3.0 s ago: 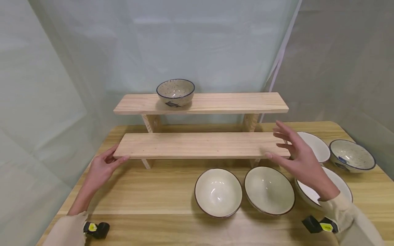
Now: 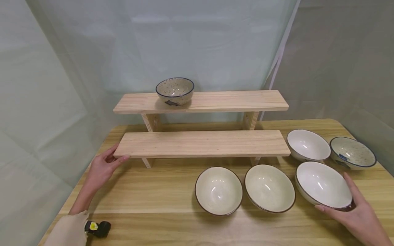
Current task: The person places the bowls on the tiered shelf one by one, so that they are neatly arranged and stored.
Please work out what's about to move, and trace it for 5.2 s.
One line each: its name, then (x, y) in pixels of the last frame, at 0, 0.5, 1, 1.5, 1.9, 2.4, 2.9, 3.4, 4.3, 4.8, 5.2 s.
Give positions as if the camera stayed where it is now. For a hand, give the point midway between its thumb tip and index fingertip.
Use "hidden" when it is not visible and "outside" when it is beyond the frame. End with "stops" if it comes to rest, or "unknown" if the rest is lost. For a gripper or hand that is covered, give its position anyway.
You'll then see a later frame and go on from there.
white bowl with dark rim: (323, 186) (323, 186) (324, 181) (322, 167) (308, 152) (287, 134) (268, 120) (252, 109) (232, 96) (223, 91) (219, 90)
right hand: (329, 187) (330, 188) (330, 185) (329, 171) (314, 157) (292, 138) (273, 122) (254, 109) (235, 95) (225, 90) (222, 88)

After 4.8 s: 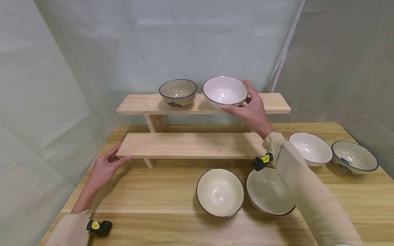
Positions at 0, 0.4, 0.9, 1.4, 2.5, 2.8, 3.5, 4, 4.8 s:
right hand: (228, 92) (225, 90) (226, 89) (237, 99) (276, 168) (277, 177) (275, 193) stops

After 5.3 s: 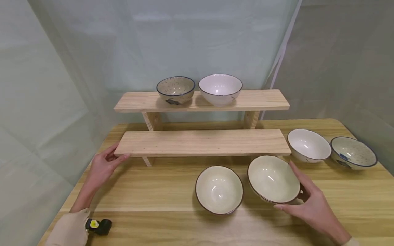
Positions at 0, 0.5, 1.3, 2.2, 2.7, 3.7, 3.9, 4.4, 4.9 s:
cream bowl with brown rim: (273, 180) (275, 166) (274, 139) (274, 111) (274, 99) (269, 90) stops
right hand: (278, 184) (281, 171) (279, 143) (279, 113) (278, 100) (274, 88) (274, 87) (276, 86) (282, 88)

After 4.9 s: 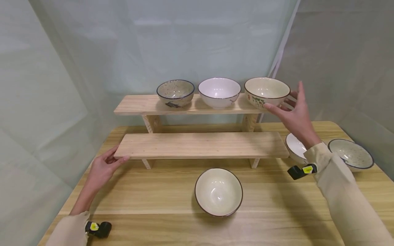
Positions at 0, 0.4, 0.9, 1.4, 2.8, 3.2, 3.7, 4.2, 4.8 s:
right hand: (279, 91) (283, 111) (271, 151) (249, 177) (223, 192) (221, 191) stops

